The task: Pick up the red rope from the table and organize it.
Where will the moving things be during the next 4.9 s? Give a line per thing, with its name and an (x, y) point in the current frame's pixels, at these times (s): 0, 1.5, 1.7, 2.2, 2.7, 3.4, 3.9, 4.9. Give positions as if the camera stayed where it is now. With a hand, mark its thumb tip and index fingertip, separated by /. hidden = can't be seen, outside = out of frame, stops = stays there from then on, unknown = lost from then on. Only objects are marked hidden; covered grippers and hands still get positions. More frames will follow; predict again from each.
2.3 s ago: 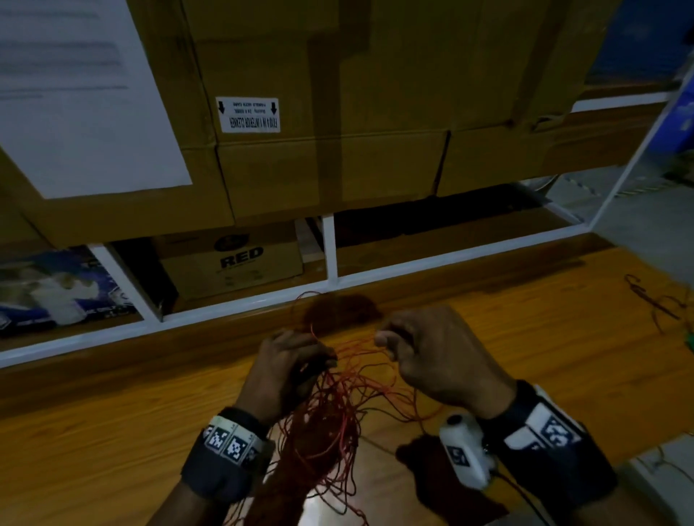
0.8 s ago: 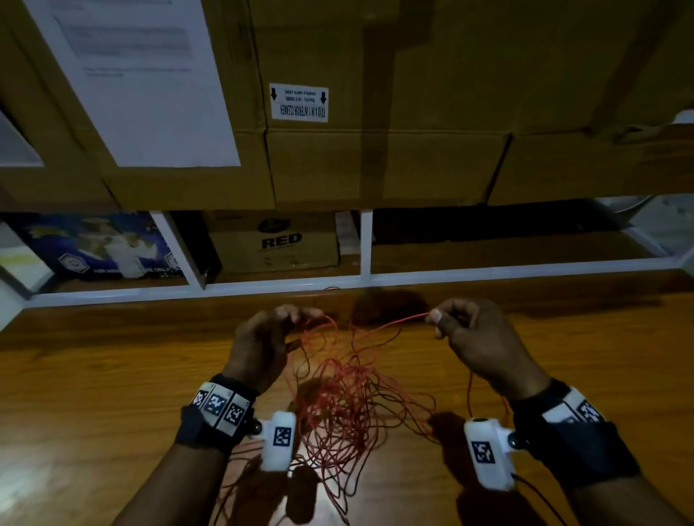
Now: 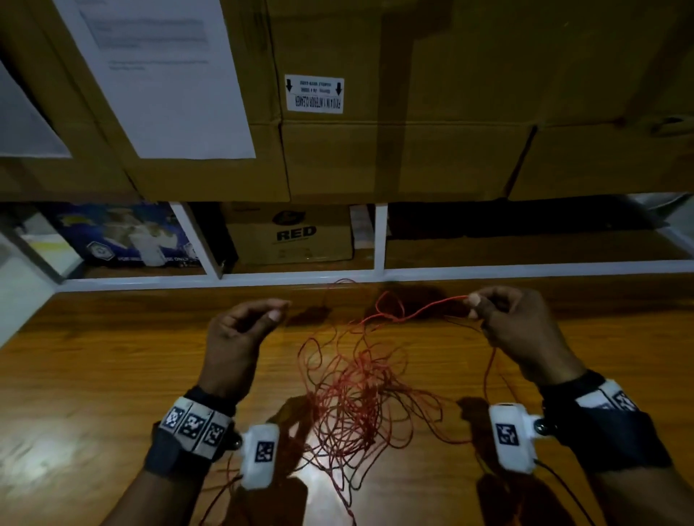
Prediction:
single red rope: (434, 305) (443, 284) (438, 283) (425, 309) (468, 323) (515, 296) (404, 325) (397, 296)
tangled bunch of red rope: (356, 407) (356, 407) (356, 407) (355, 400) (352, 397) (316, 397) stops
left hand: (278, 316)/(284, 307) (330, 295)/(318, 266) (402, 324)/(394, 284) (298, 286)/(301, 269) (312, 305)/(306, 288) (362, 322)/(361, 334) (407, 311)/(396, 326) (392, 293)/(387, 305)
right hand: (473, 296)/(466, 306) (483, 284)/(471, 290) (467, 283)/(458, 290) (508, 315)/(501, 322) (500, 325)/(492, 330) (689, 296)/(678, 310) (402, 348)/(399, 319) (409, 303)/(411, 284)

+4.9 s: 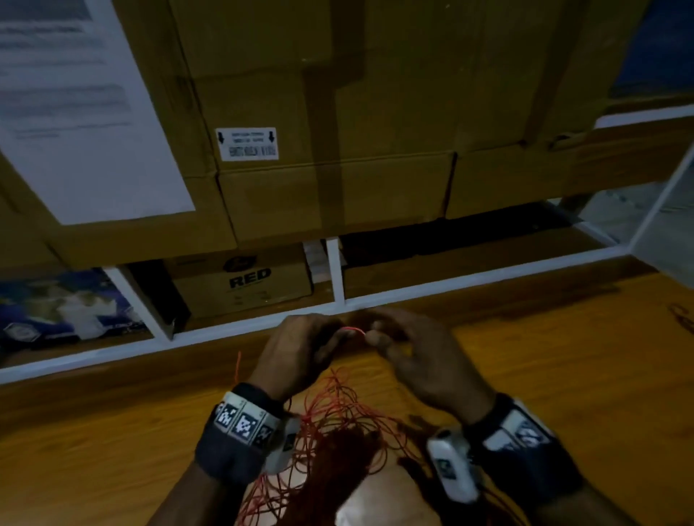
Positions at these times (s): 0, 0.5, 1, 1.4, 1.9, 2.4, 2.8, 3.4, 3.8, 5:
single red rope: (356, 330) (533, 254) (418, 315) (418, 385) (459, 437) (615, 375) (511, 339) (538, 364) (583, 303) (593, 302)
left hand: (350, 329)/(348, 340) (236, 327)/(239, 334) (396, 329)/(406, 304) (425, 427)/(414, 379) (439, 407)/(440, 394) (571, 349)/(575, 325) (508, 299)/(500, 305) (552, 313)/(561, 327) (564, 292)/(563, 296) (557, 301)/(567, 304)
right hand: (368, 336)/(367, 315) (560, 265)/(542, 275) (444, 322)/(436, 331) (453, 343)/(451, 355) (490, 419)/(467, 452) (676, 408)/(641, 400) (644, 378)/(637, 379) (663, 331)/(632, 290) (608, 323)/(583, 352) (628, 306)/(604, 324)

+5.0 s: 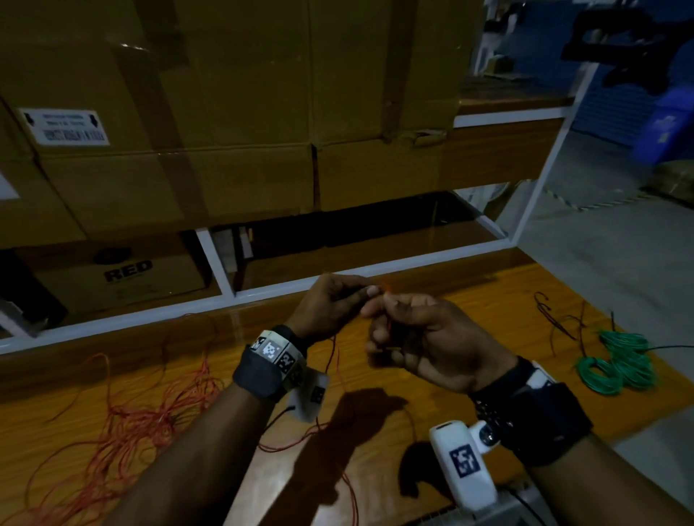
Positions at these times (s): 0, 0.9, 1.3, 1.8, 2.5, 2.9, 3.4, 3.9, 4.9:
single red rope: (382, 293) (380, 323) (364, 333) (439, 268) (350, 379) (337, 372) (430, 272) (360, 352) (431, 285)
left hand: (372, 292)/(381, 295) (363, 306)/(366, 305) (374, 304)/(382, 298) (365, 346)/(372, 352) (348, 308)/(353, 316) (355, 289)/(361, 295) (356, 370)/(367, 382) (330, 320)/(336, 331) (349, 342)/(355, 353)
right hand: (383, 296)/(360, 313) (376, 330)/(361, 349) (372, 305)/(344, 313) (431, 265)/(409, 267) (347, 407)/(343, 432) (329, 392)/(316, 414) (447, 250)/(428, 245) (355, 361)/(347, 379) (420, 297)/(406, 312)

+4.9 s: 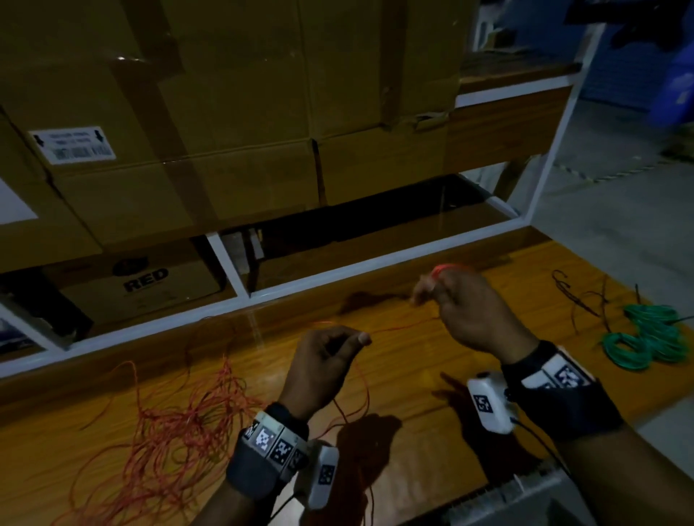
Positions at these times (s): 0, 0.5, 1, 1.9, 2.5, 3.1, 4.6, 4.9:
single red rope: (442, 271) (375, 333) (380, 334) (415, 269) (364, 345) (427, 254) (434, 269) (373, 371)
left hand: (364, 334)/(371, 344) (341, 288)/(346, 299) (352, 280)/(358, 287) (357, 340)/(367, 350) (343, 290)/(349, 292) (389, 359)/(400, 378) (377, 353)/(384, 362) (343, 344)/(349, 351)
right hand: (432, 284)/(419, 300) (374, 333)/(369, 366) (374, 348)/(356, 353) (400, 291)/(393, 294) (351, 360)/(346, 375) (441, 230)/(417, 229) (424, 268)/(406, 282) (365, 370)/(361, 401)

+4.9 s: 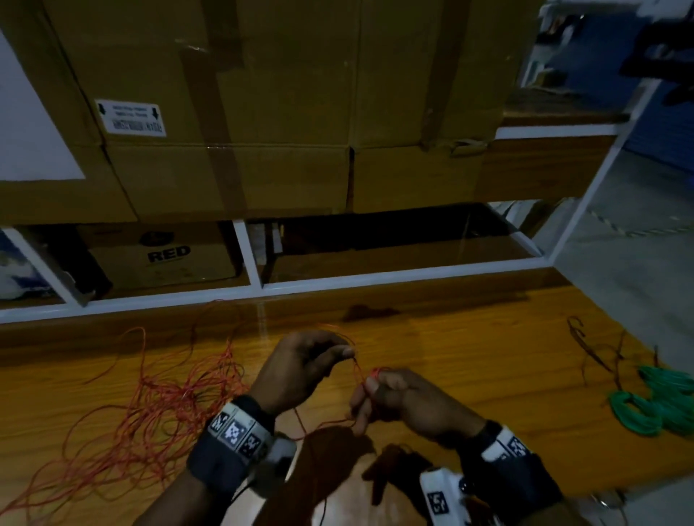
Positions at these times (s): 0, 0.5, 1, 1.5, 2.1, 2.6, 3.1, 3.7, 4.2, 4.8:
single red rope: (373, 380) (381, 340) (417, 326) (373, 383) (429, 315) (366, 398) (375, 346) (378, 377) (364, 395) (396, 354)
left hand: (348, 348)/(352, 356) (362, 338)/(368, 355) (354, 358)/(359, 368) (376, 328)/(380, 339) (379, 370)/(379, 378) (360, 359)/(361, 361) (364, 344)/(361, 364) (338, 354)/(343, 363) (344, 350)/(344, 363) (346, 362)/(349, 373)
right hand: (365, 377)/(356, 407) (385, 319)/(365, 334) (405, 342)/(398, 355) (372, 393)/(364, 427) (414, 327)/(403, 339) (361, 390)/(350, 430) (389, 318)/(366, 338) (364, 387)/(366, 414) (362, 389)/(351, 421) (381, 359)/(384, 398)

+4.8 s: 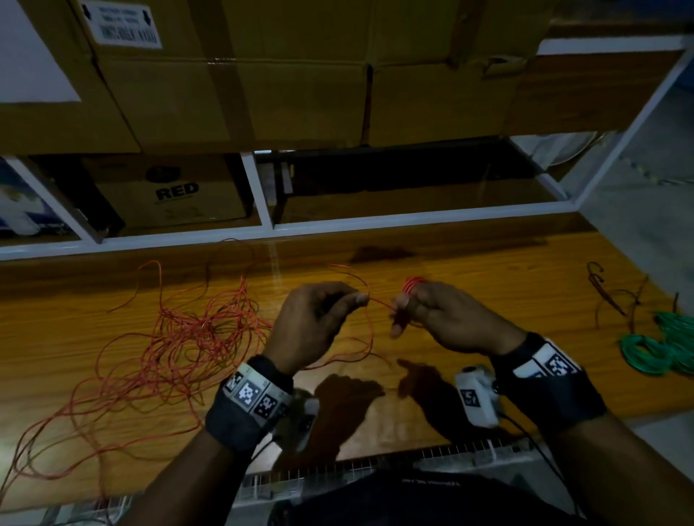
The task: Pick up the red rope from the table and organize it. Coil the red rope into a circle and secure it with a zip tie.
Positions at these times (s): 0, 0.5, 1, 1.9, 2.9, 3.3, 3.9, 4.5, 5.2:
single red rope: (412, 287) (389, 294) (416, 285) (403, 278) (372, 326) (390, 306) (428, 318) (468, 339) (546, 337)
left hand: (361, 294)/(364, 305) (380, 272)/(384, 293) (369, 300)/(372, 307) (387, 309)/(403, 321) (352, 275)/(361, 291) (379, 283)/(405, 286) (412, 301)/(424, 294) (448, 296)/(461, 324) (526, 299)/(525, 330)
right hand: (396, 293)/(397, 331) (401, 277)/(384, 307) (402, 290)/(396, 316) (429, 243)/(403, 249) (370, 316)/(363, 355) (403, 299)/(405, 330) (436, 279)/(425, 318) (485, 326)/(475, 320) (554, 323)/(541, 318)

